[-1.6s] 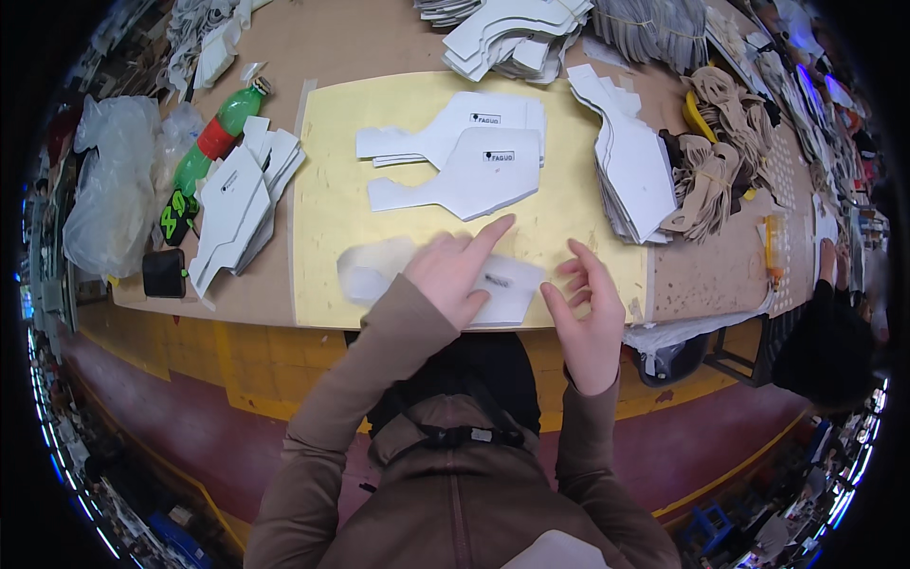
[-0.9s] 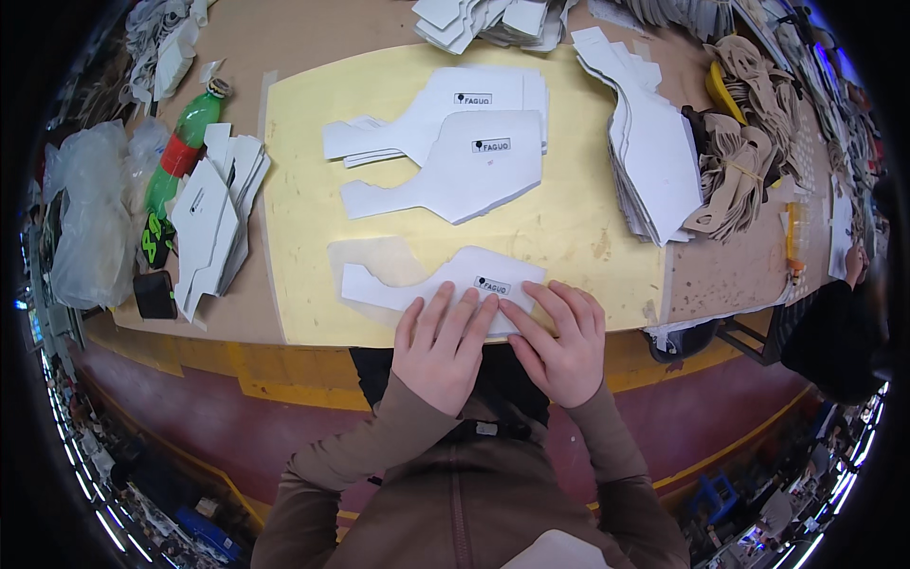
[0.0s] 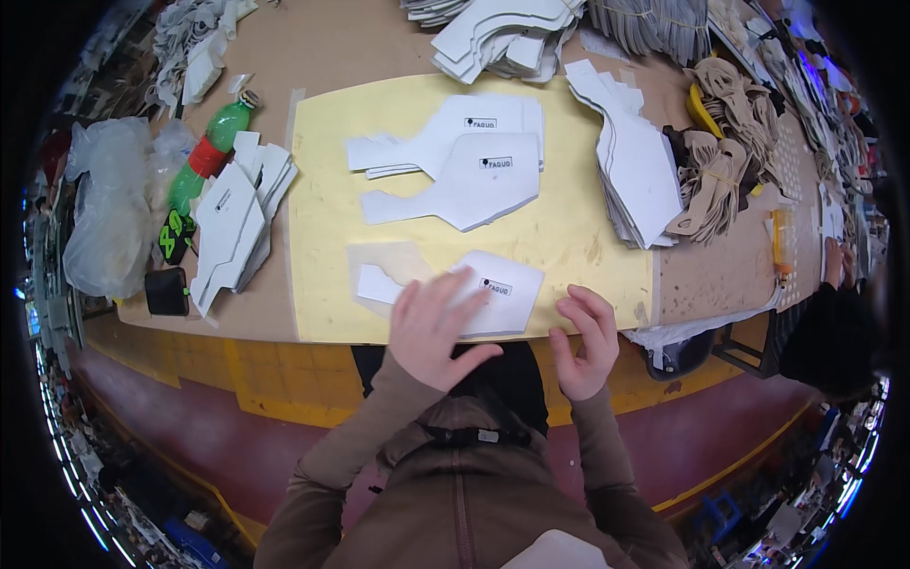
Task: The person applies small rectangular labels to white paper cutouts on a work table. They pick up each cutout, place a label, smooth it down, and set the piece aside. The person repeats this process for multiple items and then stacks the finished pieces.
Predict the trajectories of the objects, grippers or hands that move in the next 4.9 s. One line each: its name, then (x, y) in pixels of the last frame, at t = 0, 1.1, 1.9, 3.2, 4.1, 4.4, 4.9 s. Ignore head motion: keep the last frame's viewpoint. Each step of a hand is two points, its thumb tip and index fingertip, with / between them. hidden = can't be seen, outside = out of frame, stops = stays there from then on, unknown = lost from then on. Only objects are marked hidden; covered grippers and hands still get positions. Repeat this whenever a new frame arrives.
white cutout with FAGUO logo: (491, 296) (472, 272) (487, 260) (491, 266) (426, 329) (223, 228) (223, 228)
translucent backing sheet: (390, 262) (390, 262) (447, 275) (522, 285) hidden hidden hidden
left hand: (481, 340)/(479, 291) (381, 288)/(362, 265) (451, 321)/(447, 306) (508, 317)/(508, 270) (395, 344)/(387, 327) (206, 224)/(179, 201) (470, 208)/(444, 188)
right hand: (550, 330)/(557, 306) (504, 331)/(498, 312) (465, 296)/(478, 310) (531, 313)/(546, 269) (604, 287)/(616, 250) (596, 296)/(606, 257) (568, 323)/(576, 287)

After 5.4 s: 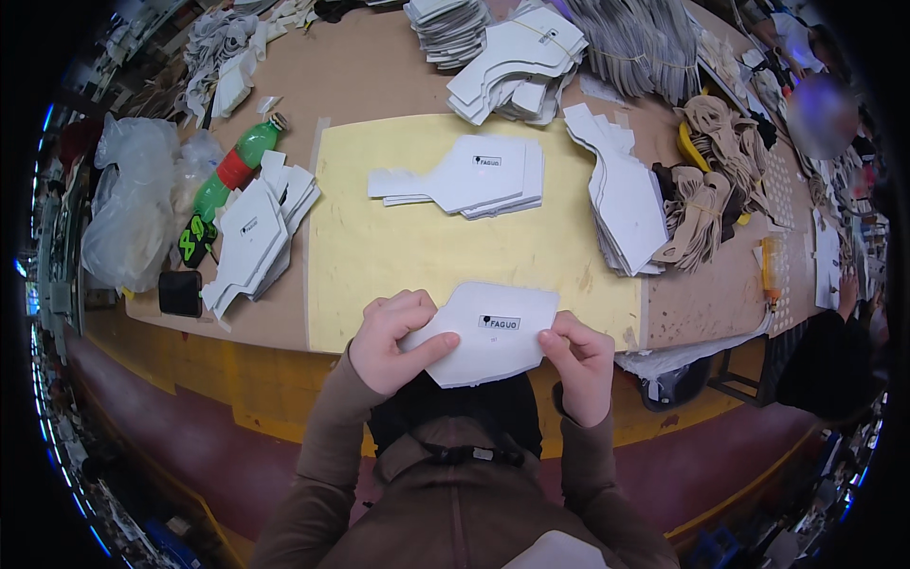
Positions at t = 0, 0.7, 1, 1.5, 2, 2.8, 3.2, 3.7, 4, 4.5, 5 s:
white cutout with FAGUO logo: (483, 336) (479, 347) (479, 345) (481, 347) (487, 344) (486, 343) (439, 323) (239, 250) stops
white cutout with FAGUO logo: (472, 175) (472, 175) (472, 175) (472, 175) (472, 175) (472, 175) (472, 175) (472, 175) (474, 173) (500, 332) (496, 351)
small rectangular FAGUO label: (488, 161) (488, 161) (488, 161) (488, 161) (488, 161) (488, 161) (488, 161) (488, 161) (488, 161) (521, 315) (513, 337)
left hand: (452, 340)/(438, 336) (448, 352)/(428, 352) (450, 351)/(429, 351) (451, 353)/(434, 348) (480, 344)/(477, 290) (478, 341)/(473, 291) (409, 323)/(410, 278) (316, 218)/(291, 175) (463, 186)/(441, 150) (469, 332)/(462, 298) (466, 352)/(459, 317)
right hand: (537, 339)/(536, 329) (530, 345)/(531, 350) (530, 343)/(531, 347) (523, 349)/(521, 337) (514, 343)/(507, 329) (512, 343)/(504, 330) (514, 333)/(505, 318) (527, 302)/(526, 288) (521, 302)/(519, 293) (533, 343)/(525, 318) (531, 361)/(520, 344)

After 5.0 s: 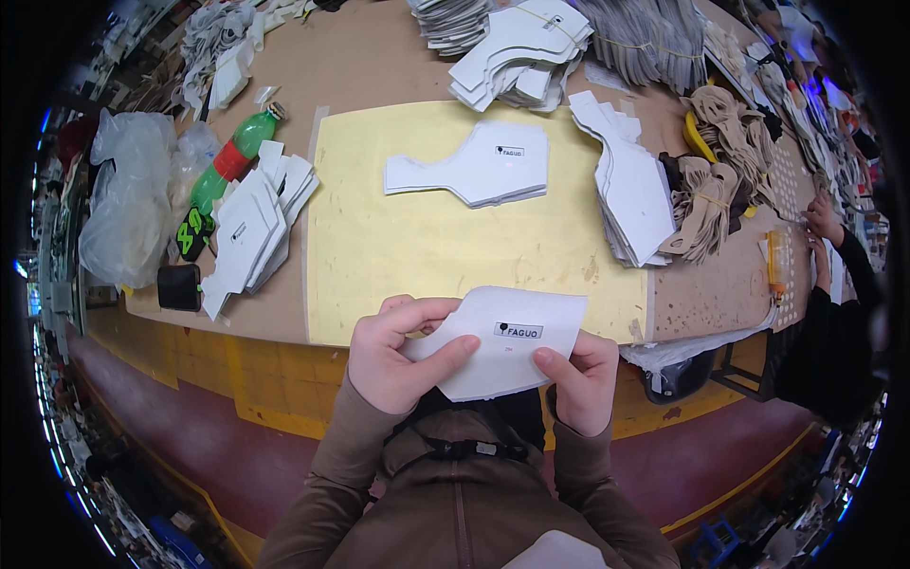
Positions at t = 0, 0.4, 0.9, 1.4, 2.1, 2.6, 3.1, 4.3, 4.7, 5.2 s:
white cutout with FAGUO logo: (500, 344) (498, 336) (485, 272) (485, 282) (466, 306) (481, 327) (447, 322) (437, 319) (464, 318) (476, 310)
translucent backing sheet: hidden hidden hidden hidden hidden (527, 307) (498, 314) (485, 292) (504, 300) (514, 298)
small rectangular FAGUO label: (519, 330) (515, 323) (489, 266) (490, 274) hidden hidden (456, 307) (445, 306) (474, 313) (489, 306)
left hand: (469, 345)/(462, 308) (460, 334)/(451, 295) (500, 343)/(492, 316) (479, 354)/(481, 342) (475, 354)/(477, 346) (420, 349)/(426, 338) (415, 355)/(423, 330) (445, 357)/(441, 337) (467, 362)/(463, 347) (471, 355)/(466, 339)
right hand: (537, 355)/(524, 337) (533, 347)/(522, 330) (532, 353)/(511, 301) (499, 350)/(503, 318) (497, 355)/(498, 342) (557, 307)/(546, 300) (489, 336)/(514, 278) (458, 361)/(458, 332) (487, 358)/(482, 341) (495, 353)/(494, 343)

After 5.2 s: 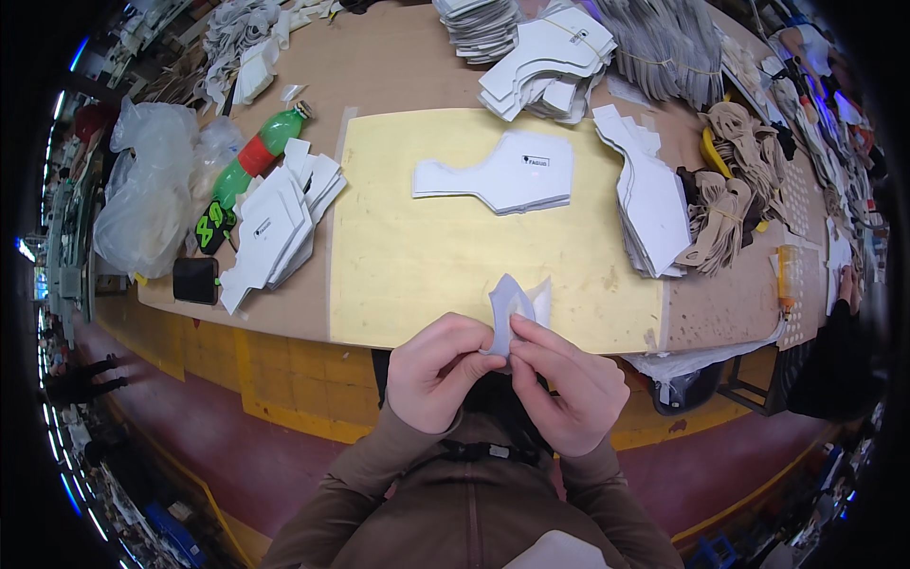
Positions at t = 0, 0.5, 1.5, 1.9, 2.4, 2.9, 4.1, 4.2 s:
white cutout with FAGUO logo: (503, 313) (492, 341) (515, 383) (495, 414) (491, 410) (484, 366) (489, 309) (489, 309)
translucent backing sheet: (539, 303) (543, 360) (476, 380) (453, 386) (463, 376) hidden hidden hidden
small rectangular FAGUO label: (519, 309) (573, 317) (518, 251) (525, 256) (501, 286) stops
left hand: (495, 357)/(491, 341) (451, 354)/(455, 329) (519, 339)/(518, 317) (506, 255)/(499, 241) (457, 310)/(483, 297) (467, 371)/(476, 345) (479, 300)/(473, 270) (480, 300)/(473, 270)
right hand: (519, 356)/(520, 345) (597, 313)/(589, 304) (539, 368)/(535, 338) (537, 407)/(525, 387) (532, 405)/(519, 385) (530, 342)/(524, 323) (531, 312)/(534, 300) (530, 312)/(534, 300)

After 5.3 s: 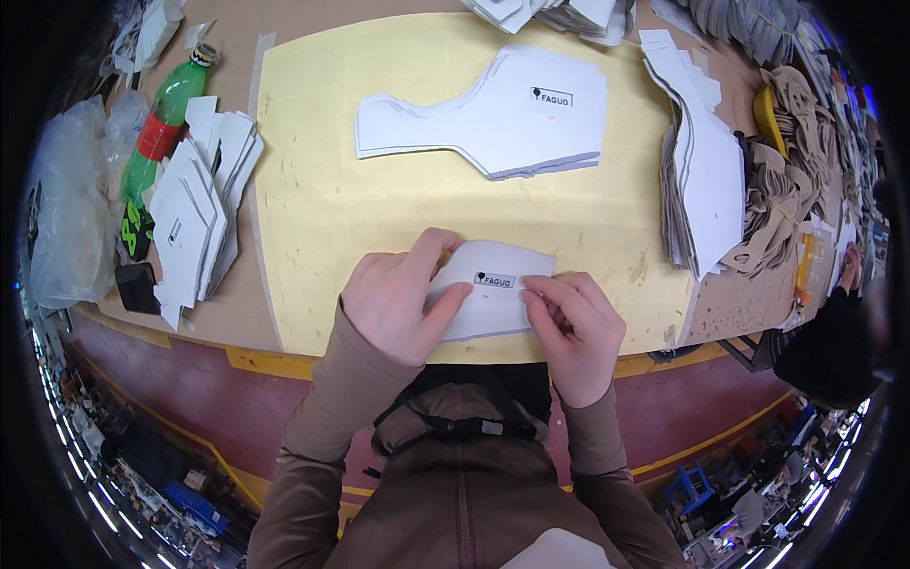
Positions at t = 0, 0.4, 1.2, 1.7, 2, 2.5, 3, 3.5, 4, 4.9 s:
white cutout with FAGUO logo: (481, 296) (480, 296) (479, 296) (481, 295) (480, 294) (479, 294) (473, 285) (473, 284) (470, 280) (488, 293)
translucent backing sheet: hidden hidden hidden hidden hidden (382, 286) (382, 286) (382, 286) (382, 286) (422, 329)
small rectangular FAGUO label: (495, 280) (495, 280) (495, 280) (495, 280) (495, 280) (494, 280) (494, 280) (496, 280) (496, 279) (521, 314)
left hand: (465, 286)/(454, 248) (460, 286)/(452, 251) (461, 286)/(451, 250) (461, 282)/(453, 249) (453, 282)/(445, 228) (435, 297)/(459, 272) (450, 346)/(472, 297) (457, 341)/(482, 288) (454, 341)/(483, 288) (426, 339)/(462, 293)
right hand: (531, 296)/(532, 280) (530, 296)/(532, 280) (530, 296)/(531, 280) (531, 296)/(532, 280) (532, 302)/(531, 282) (531, 307)/(524, 277) (533, 322)/(512, 293) (532, 321)/(509, 292) (535, 311)/(524, 292) (575, 345)/(573, 328)

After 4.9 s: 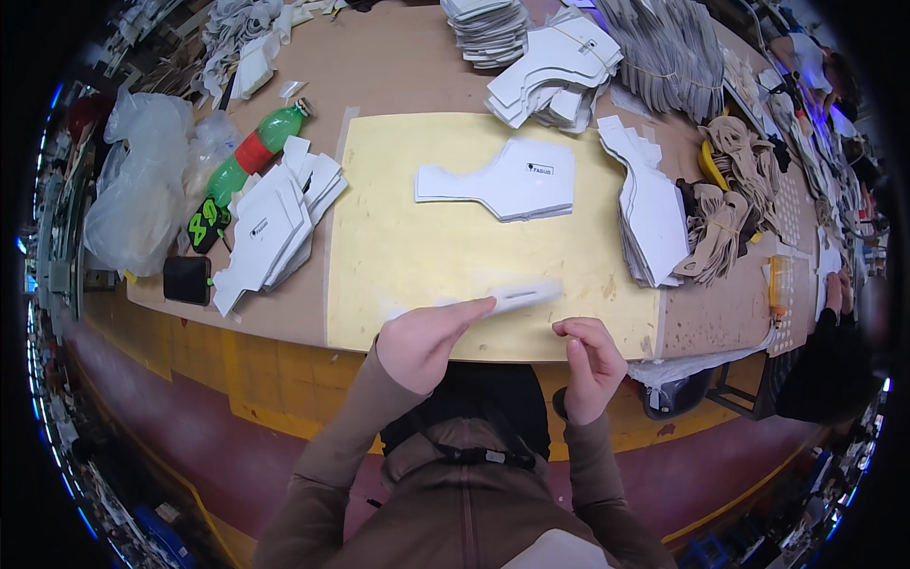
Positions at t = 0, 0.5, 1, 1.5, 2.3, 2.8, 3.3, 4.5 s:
white cutout with FAGUO logo: (498, 299) (499, 276) (492, 272) (510, 335) (496, 330) (511, 316) (499, 321) (512, 333)
translucent backing sheet: (452, 314) (464, 333) (463, 325) (534, 310) (508, 323) (498, 333) (500, 330) (526, 329)
small rectangular FAGUO label: (520, 294) (524, 274) (516, 270) (546, 319) hidden hidden hidden hidden
left hand: (450, 334)/(480, 298) (429, 291)/(452, 276) (469, 367)/(450, 285) (438, 375)/(420, 284) (461, 324)/(463, 317) (478, 316)/(492, 297) (471, 308)/(479, 306) (497, 353)/(505, 316)
right hand: (565, 343)/(561, 327) (459, 373)/(470, 315) (472, 382)/(477, 311) (569, 296)/(562, 284) (552, 326)/(557, 304) (519, 366)/(508, 336) (513, 362)/(513, 319) (542, 357)/(559, 315)

